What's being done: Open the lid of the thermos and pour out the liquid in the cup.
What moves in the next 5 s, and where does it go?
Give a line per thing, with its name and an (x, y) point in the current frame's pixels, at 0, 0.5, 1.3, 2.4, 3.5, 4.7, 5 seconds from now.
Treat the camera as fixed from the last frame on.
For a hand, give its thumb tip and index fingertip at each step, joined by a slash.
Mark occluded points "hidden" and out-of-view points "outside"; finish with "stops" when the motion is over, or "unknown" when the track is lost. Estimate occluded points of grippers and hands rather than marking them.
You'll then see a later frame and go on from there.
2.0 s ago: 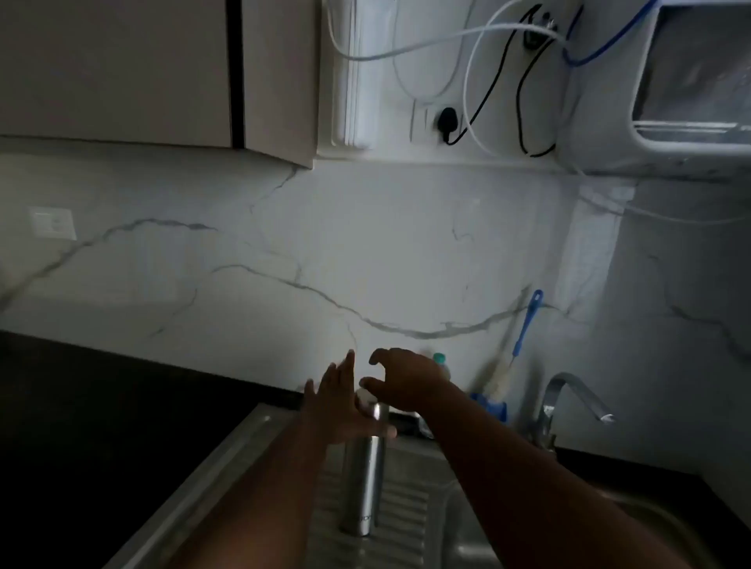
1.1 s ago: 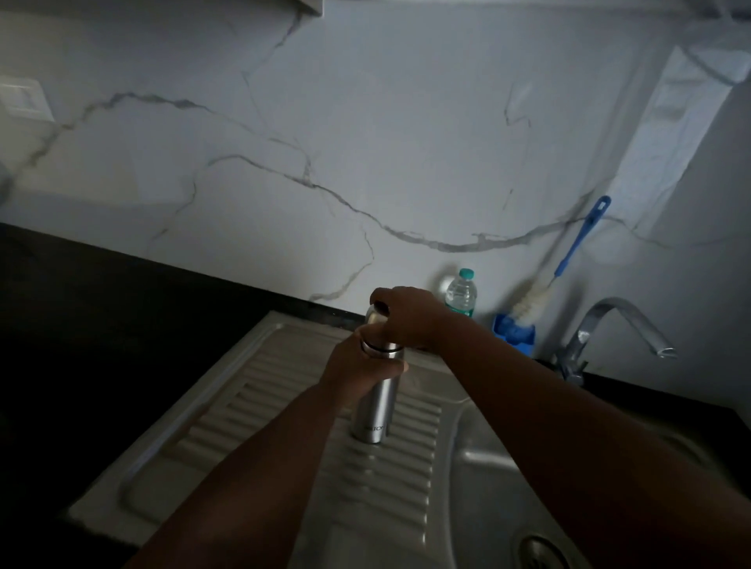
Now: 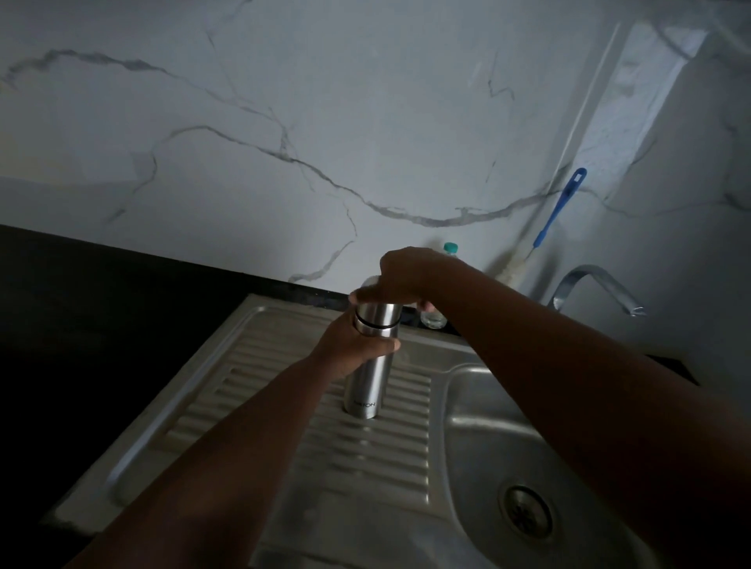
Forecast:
steel thermos body: (370, 372) (369, 372) (363, 373) (349, 363) (351, 359) (350, 363) (351, 366)
steel thermos cup lid: (378, 304) (379, 296) (400, 534) (400, 542) stops
left hand: (396, 347)/(388, 321) (397, 350)/(388, 328) (397, 351)/(388, 328) (388, 353)/(385, 316) (382, 356)/(384, 326) stops
right hand: (354, 299)/(393, 291) (382, 299)/(369, 279) (388, 561)/(397, 507) (353, 294)/(385, 304) (358, 302)/(376, 296) (347, 301)/(373, 270) (343, 309)/(373, 261)

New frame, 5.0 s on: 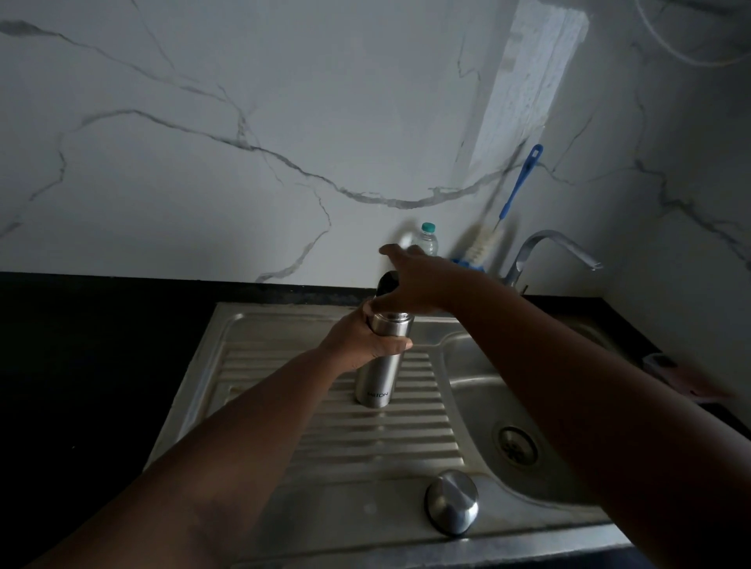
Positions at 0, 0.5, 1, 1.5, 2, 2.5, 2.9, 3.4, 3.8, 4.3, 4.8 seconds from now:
steel thermos body: (383, 360) (382, 353) (383, 346) (385, 347) (406, 351) (548, 360) (547, 381) (541, 385) (536, 389) (541, 396) (534, 396)
black thermos stopper: (391, 285) (415, 287) (376, 492) (375, 494) (384, 492) (384, 492) (384, 492) (384, 492) hidden hidden hidden
left hand: (409, 345)/(400, 312) (408, 348)/(401, 318) (411, 345)/(399, 321) (412, 352)/(394, 314) (438, 350)/(416, 319) (581, 368)/(548, 333) (586, 399)/(558, 356) (573, 407)/(556, 361) (563, 412)/(551, 364) (568, 419)/(553, 370) (562, 420)/(549, 371)
right hand: (372, 307)/(384, 254) (413, 316)/(400, 276) (378, 529)/(368, 469) (362, 516)/(364, 450) (472, 416)/(473, 372) (606, 420)/(597, 378) (636, 430)/(631, 395) (641, 435)/(631, 408) (644, 445)/(636, 423) (647, 446)/(638, 423) (645, 439)/(634, 405)

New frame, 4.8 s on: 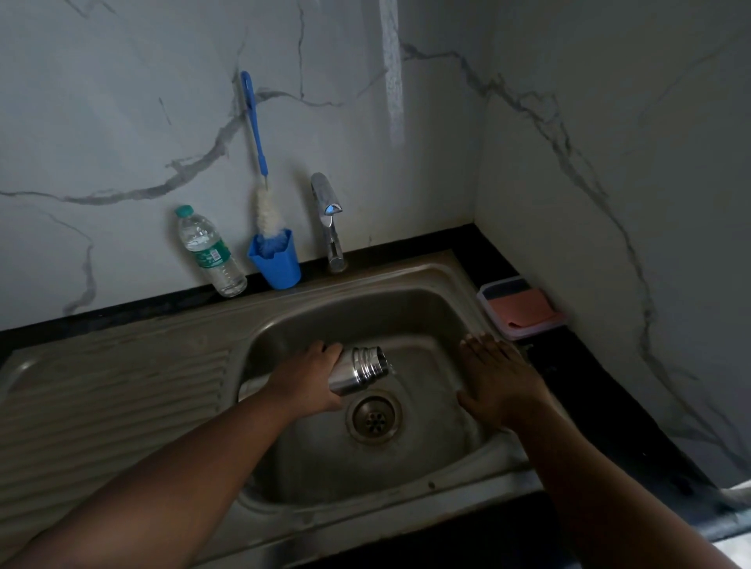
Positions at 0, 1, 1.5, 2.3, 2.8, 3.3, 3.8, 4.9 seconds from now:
right hand: (459, 393)/(469, 350) (451, 390)/(462, 333) (451, 392)/(461, 334) (453, 396)/(455, 339) stops

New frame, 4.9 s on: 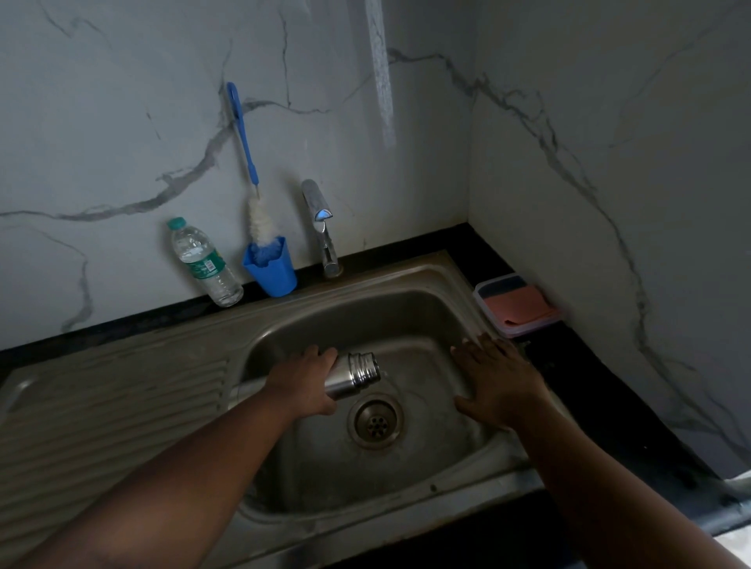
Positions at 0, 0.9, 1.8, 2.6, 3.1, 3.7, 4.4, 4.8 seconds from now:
steel thermos body: (306, 384) (309, 385) (311, 387) (308, 388) (301, 384) (314, 365) stops
left hand: (336, 406)/(335, 348) (340, 407)/(341, 349) (340, 409)/(344, 354) (335, 411)/(344, 362) (325, 405)/(340, 361) (336, 382)/(353, 353) (332, 388)/(351, 354) (335, 390)/(349, 361)

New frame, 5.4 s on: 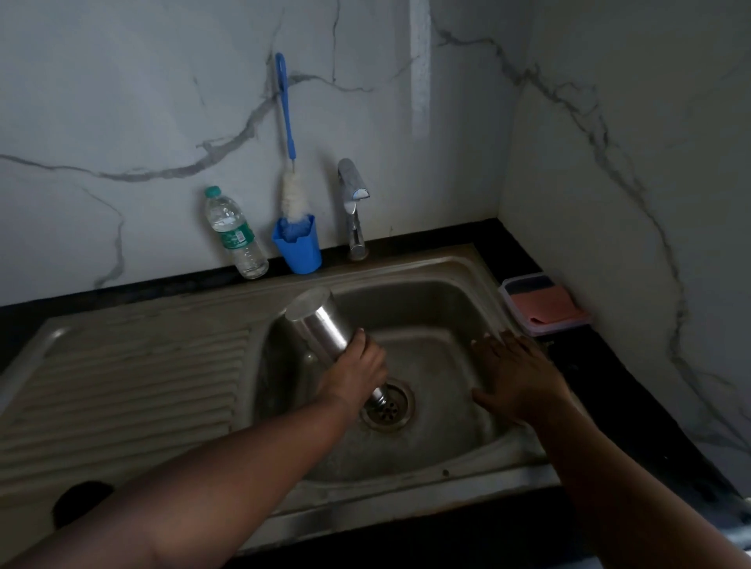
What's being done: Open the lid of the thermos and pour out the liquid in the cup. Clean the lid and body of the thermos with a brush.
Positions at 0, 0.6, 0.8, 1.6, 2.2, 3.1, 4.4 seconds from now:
steel thermos body: (337, 348) (271, 355) (255, 361) outside outside outside hidden
left hand: (361, 379)/(385, 349) (292, 366)/(315, 335) (268, 389)/(287, 367) outside outside outside (274, 248)/(244, 213)
right hand: (472, 390)/(474, 338) (450, 387)/(465, 336) (336, 347)/(362, 327) outside outside outside (258, 136)/(255, 102)

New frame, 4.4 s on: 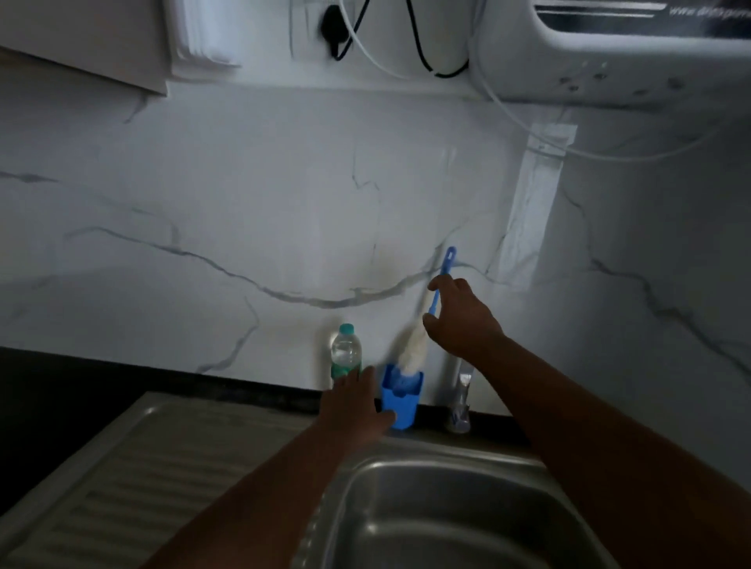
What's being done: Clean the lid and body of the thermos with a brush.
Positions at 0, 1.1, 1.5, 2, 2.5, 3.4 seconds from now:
blue and white bottle brush: (428, 317) (422, 338) (434, 337) (477, 315) (495, 326) (531, 364)
left hand: (396, 411)/(374, 364) (426, 400)/(390, 383) (427, 399)/(389, 383) (427, 397)/(379, 382) (371, 454)/(349, 443) outside
right hand: (427, 314)/(431, 286) (440, 293)/(436, 298) (443, 304)/(448, 297) (501, 276)/(502, 276) (536, 304)/(542, 305) (604, 395)/(622, 409)

